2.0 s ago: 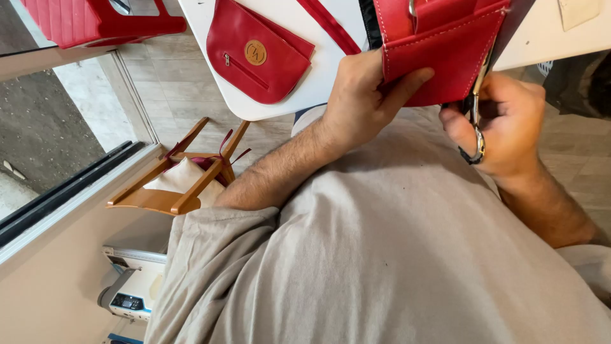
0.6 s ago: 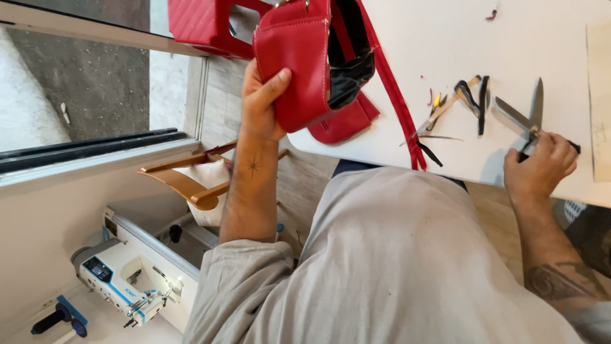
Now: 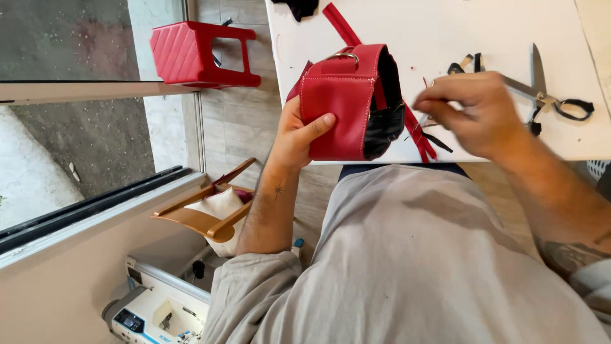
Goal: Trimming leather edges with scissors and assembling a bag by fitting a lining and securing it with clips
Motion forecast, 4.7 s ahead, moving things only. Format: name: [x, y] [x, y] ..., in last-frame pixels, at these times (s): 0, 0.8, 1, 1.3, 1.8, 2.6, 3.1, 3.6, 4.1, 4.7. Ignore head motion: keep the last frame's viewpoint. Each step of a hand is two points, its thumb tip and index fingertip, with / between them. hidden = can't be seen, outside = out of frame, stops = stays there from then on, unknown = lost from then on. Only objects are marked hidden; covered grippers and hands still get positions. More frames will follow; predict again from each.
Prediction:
red leather bag gusset with black lining: [348, 103] [405, 91] [423, 98] [437, 100] [475, 112] [463, 127] stops
large black-handled scissors: [542, 97] [542, 97] [542, 97] [542, 97] [542, 97] [541, 100] [549, 99] [577, 92] [474, 122] [577, 89]
left hand: [332, 115]/[335, 94] [384, 119]/[384, 92] [408, 127]/[409, 100] [405, 128]/[408, 103] [473, 147]/[483, 142] [445, 104]/[448, 98] [422, 90]/[433, 97] [415, 89]/[427, 92] [430, 81]/[435, 83] [372, 71]/[385, 35]
right hand: [416, 103]/[414, 106] [476, 101]/[459, 85] [451, 95]/[447, 77] [538, 75]/[541, 83] [447, 98]/[433, 81] [543, 130]/[566, 98] [527, 136]/[567, 100] [562, 123]/[582, 103] [471, 155]/[491, 128] [549, 119]/[586, 98]

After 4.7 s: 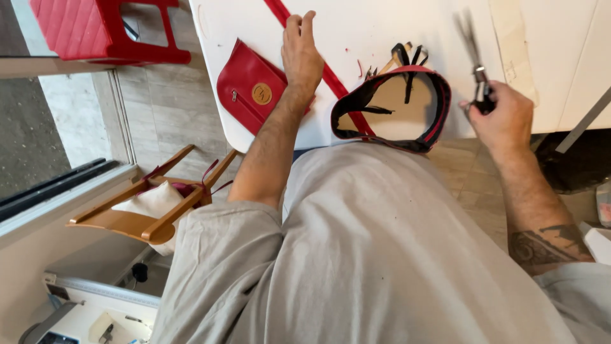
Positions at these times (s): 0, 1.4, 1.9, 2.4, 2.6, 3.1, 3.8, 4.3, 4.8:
red leather bag gusset with black lining: [391, 108] [423, 72] [351, 101] [294, 107] [301, 120] [294, 119] [312, 123] [313, 123] [298, 126]
large black-handled scissors: [479, 75] [473, 93] stops
left hand: [300, 53]/[311, 13] [405, 130]/[405, 90] [343, 139]/[348, 103] [312, 154]/[302, 135] [311, 157]/[302, 131] [334, 160]/[324, 137] [354, 155]/[344, 141] [355, 157]/[342, 138] [342, 157]/[323, 121]
right hand: [459, 102]/[486, 83] [393, 128]/[446, 94] [365, 156]/[380, 135] [332, 162]/[358, 137] [340, 149]/[356, 145] [339, 181]/[359, 166] [375, 165]/[379, 148] [379, 163]/[377, 151] [368, 152]/[363, 143]

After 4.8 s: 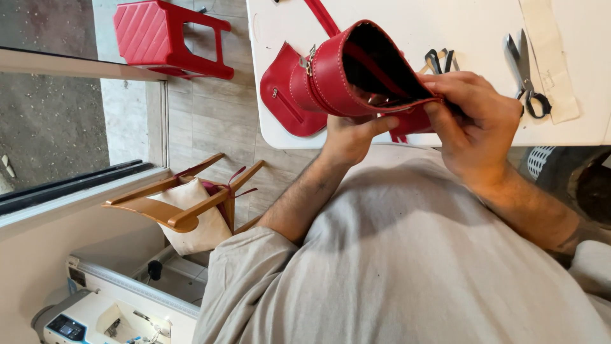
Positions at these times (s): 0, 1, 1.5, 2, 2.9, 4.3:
red leather bag gusset with black lining: [361, 78] [366, 113] [382, 112] [378, 110] [356, 124] [349, 155]
left hand: [395, 122]/[379, 87] [351, 118]/[329, 70] [339, 107]/[331, 74] [317, 87]/[314, 81] [300, 108]/[311, 103] [349, 186]/[352, 180]
right hand: [432, 93]/[427, 87] [420, 104]/[419, 91] [451, 96]/[438, 88] [436, 95]/[426, 87] [419, 110]/[413, 101] [361, 187]/[361, 177]

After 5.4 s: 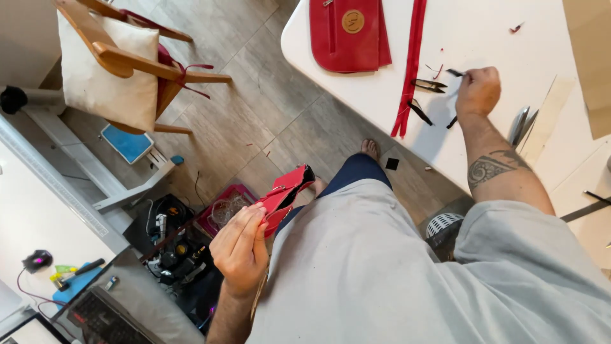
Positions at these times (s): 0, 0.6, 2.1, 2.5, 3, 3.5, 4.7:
red leather bag gusset with black lining: [284, 196] [353, 108] [264, 143] [276, 138] [278, 142] [278, 137] [285, 143]
small black thread snips: [429, 86] [441, 80] [273, 125] [283, 117] [284, 120] [289, 114] [294, 125]
left hand: [261, 222]/[264, 213] [326, 117]/[329, 110] [244, 128]/[260, 117] [257, 123]/[268, 114] [263, 126]/[272, 117] [272, 127]/[271, 117] [269, 129]/[277, 120]
right hand: [469, 74]/[466, 71] [433, 68]/[440, 63] [282, 136]/[290, 112] [291, 131]/[297, 105] [292, 132]/[299, 112] [294, 122]/[302, 112] [301, 137]/[305, 117]

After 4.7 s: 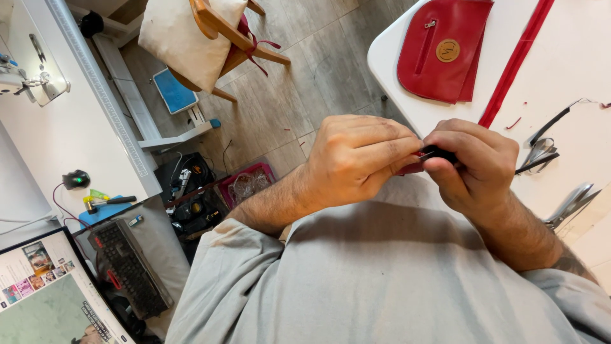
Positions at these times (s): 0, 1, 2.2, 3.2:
red leather bag gusset with black lining: [413, 165] [398, 139] [424, 131] [418, 136]
small black thread snips: [438, 155] [459, 132] [518, 141] [493, 145]
left hand: [415, 152]/[421, 145] [412, 153]/[412, 108] [426, 143]/[419, 115] [420, 134]/[421, 112]
right hand: [433, 166]/[427, 144] [433, 124]/[437, 126] [478, 130]/[487, 130] [430, 171]/[462, 115]

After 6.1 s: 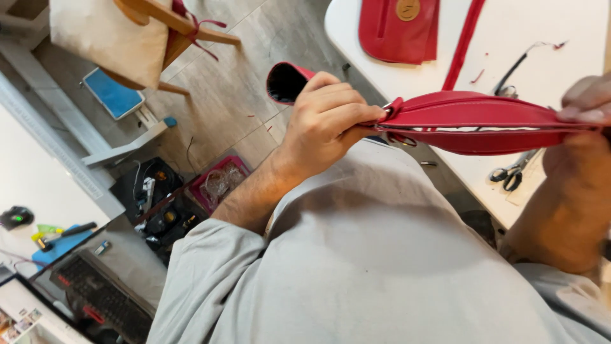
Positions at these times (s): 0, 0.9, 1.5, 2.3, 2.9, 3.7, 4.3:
red leather bag gusset with black lining: [449, 122] [439, 119] [441, 119] [431, 126] [411, 63] [435, 85] [466, 115]
small black thread snips: hidden hidden [513, 111] [530, 106] [512, 123] [512, 126] [584, 144]
left hand: [383, 122]/[380, 113] [381, 121]/[377, 110] [469, 104]/[476, 84] [459, 100]/[460, 94] [438, 80]/[445, 78] [438, 86]/outside [492, 122]/outside
right hand: [581, 132]/[579, 120] [562, 124]/[565, 105] [475, 87]/[484, 87] [479, 96]/[489, 88] [471, 82]/[483, 78] [476, 99]/[461, 100] [507, 137]/[532, 101]

